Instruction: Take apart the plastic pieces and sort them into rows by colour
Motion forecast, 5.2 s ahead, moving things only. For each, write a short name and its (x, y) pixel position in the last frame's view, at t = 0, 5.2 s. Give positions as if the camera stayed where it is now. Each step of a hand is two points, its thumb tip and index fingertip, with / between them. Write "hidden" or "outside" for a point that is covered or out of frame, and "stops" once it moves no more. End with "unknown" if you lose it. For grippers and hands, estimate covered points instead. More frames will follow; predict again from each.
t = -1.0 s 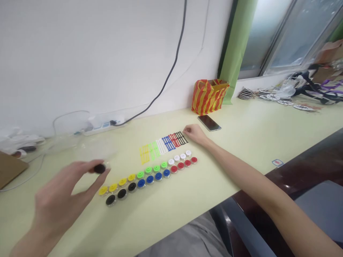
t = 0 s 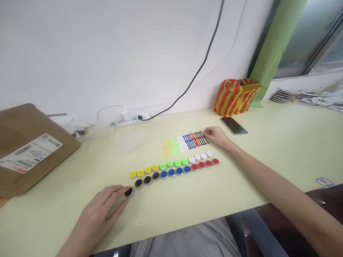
black round spinner base: (129, 192) (129, 184)
left hand: (127, 202)/(130, 189) (144, 142)/(149, 134)
right hand: (204, 134)/(203, 136) (196, 129)/(200, 109)

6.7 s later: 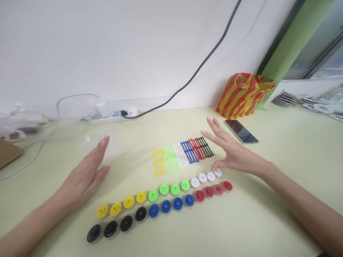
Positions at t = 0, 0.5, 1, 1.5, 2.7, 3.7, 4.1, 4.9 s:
black round spinner base: (94, 233) (94, 233) (94, 233) (94, 233) (96, 237) (105, 221) (97, 230) (83, 248)
left hand: (108, 166)/(106, 140) (110, 169)/(115, 150) (112, 170)/(116, 150) (122, 181)/(129, 162) (125, 179)/(138, 165) stops
right hand: (209, 169)/(203, 133) (215, 163)/(219, 166) (216, 151)/(207, 148) (204, 169)/(191, 157) outside outside outside outside

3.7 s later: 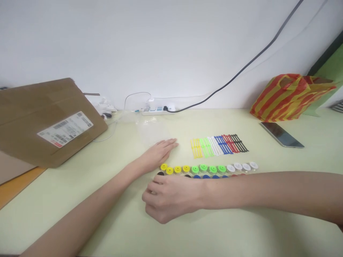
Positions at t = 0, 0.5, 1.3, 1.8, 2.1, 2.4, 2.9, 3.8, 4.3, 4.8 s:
black round spinner base: (160, 175) (156, 179) (148, 187) (165, 159) (176, 141) (182, 132) (175, 131) (192, 143) (202, 153) (206, 158)
black plastic arrow: (242, 143) (242, 143) (242, 143) (242, 143) (242, 143) (242, 143) (244, 139) (244, 129) (219, 154) (219, 157)
left hand: (170, 152)/(179, 145) (170, 152)/(179, 145) (169, 151)/(179, 145) (168, 125)/(174, 127) (197, 131)/(198, 133) (189, 129)/(187, 127) (184, 131)/(181, 129) (195, 149)/(194, 143) (204, 159)/(209, 153) (209, 166)/(216, 160)
right hand: (155, 198)/(159, 203) (159, 189)/(160, 193) (157, 192)/(157, 200) (180, 130)/(171, 132) (202, 136)/(192, 135) (242, 127)/(235, 124) (243, 135)/(243, 137) (241, 126)/(243, 130) (219, 151)/(220, 151) (221, 159)/(216, 157)

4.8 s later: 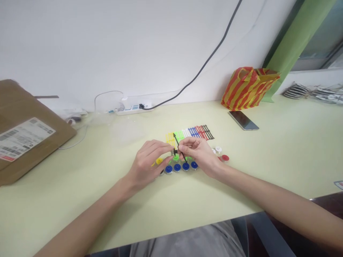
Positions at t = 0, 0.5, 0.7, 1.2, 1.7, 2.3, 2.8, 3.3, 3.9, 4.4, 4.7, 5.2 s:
black round spinner base: (175, 151) (176, 152) (176, 153) (178, 157) (179, 163) (173, 166) (181, 155) hidden hidden (214, 115) (189, 115) (199, 120)
black plastic arrow: (180, 148) (179, 151) (180, 153) (182, 158) (182, 162) (172, 163) (182, 152) (182, 145) (218, 121) (212, 112) (188, 114) (198, 118)
left hand: (172, 157)/(176, 152) (171, 157)/(175, 153) (172, 158)/(176, 154) (175, 164)/(179, 158) (178, 169)/(181, 164) (181, 174)/(172, 174) (169, 160)/(171, 166) (130, 133)/(134, 130) (130, 135)/(136, 130) (136, 135)/(140, 131) (136, 136)/(140, 131) (137, 138)/(143, 132)
right hand: (177, 149)/(178, 149) (176, 150)/(179, 151) (177, 151)/(180, 152) (179, 155)/(181, 158) (181, 161)/(182, 161) (170, 170)/(173, 168) (177, 152)/(182, 153) (184, 144)/(182, 148) (218, 120)/(218, 123) (212, 113)/(209, 114) (190, 115)/(188, 117) (199, 119)/(197, 120)

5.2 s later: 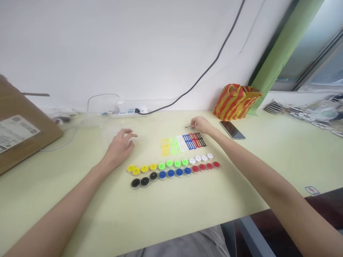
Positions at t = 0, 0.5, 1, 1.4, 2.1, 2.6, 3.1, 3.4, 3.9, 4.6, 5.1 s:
left hand: (132, 142)/(137, 137) (134, 148)/(138, 155) (116, 185)/(126, 176) (141, 141)/(147, 141) (129, 158)/(125, 162) (136, 161)/(126, 165) (135, 160)/(130, 164) (136, 160)/(131, 163) (132, 162)/(132, 164) (130, 169)/(135, 164) (130, 170)/(135, 164)
right hand: (193, 127)/(191, 128) (198, 132)/(190, 128) (205, 130)/(198, 126) (200, 134)/(198, 135) (201, 136)/(203, 139) (207, 136)/(204, 132) (199, 135)/(198, 137) (197, 136)/(196, 138) stops

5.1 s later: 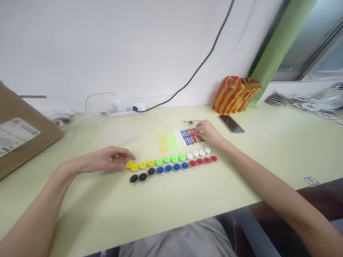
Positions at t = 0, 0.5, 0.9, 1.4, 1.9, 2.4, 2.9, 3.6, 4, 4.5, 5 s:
red plastic arrow: (196, 135) (201, 126) (205, 119) (216, 132) (230, 146) (180, 134) (182, 132) (174, 147) (172, 149) (173, 154) (170, 151)
red round spinner base: (213, 158) (213, 158) (213, 158) (213, 158) (219, 151) (165, 137) (164, 145) (171, 151) (171, 154) (172, 156) (170, 153)
left hand: (128, 167)/(133, 161) (129, 155)/(130, 156) (130, 151)/(134, 152) (131, 147)/(133, 148) (128, 140)/(132, 142) (168, 143)/(169, 136) (161, 147)/(168, 143) (169, 154)/(172, 152) (175, 160)/(169, 161) (173, 159)/(170, 160) (169, 155)/(167, 158)
right hand: (194, 134)/(194, 135) (201, 123)/(199, 127) (210, 117)/(204, 118) (214, 142)/(212, 145) (219, 155)/(219, 154) (165, 138)/(164, 138) (181, 136)/(180, 137) (171, 147)/(176, 148) (169, 150)/(173, 152) (169, 151)/(173, 154) (170, 149)/(168, 151)

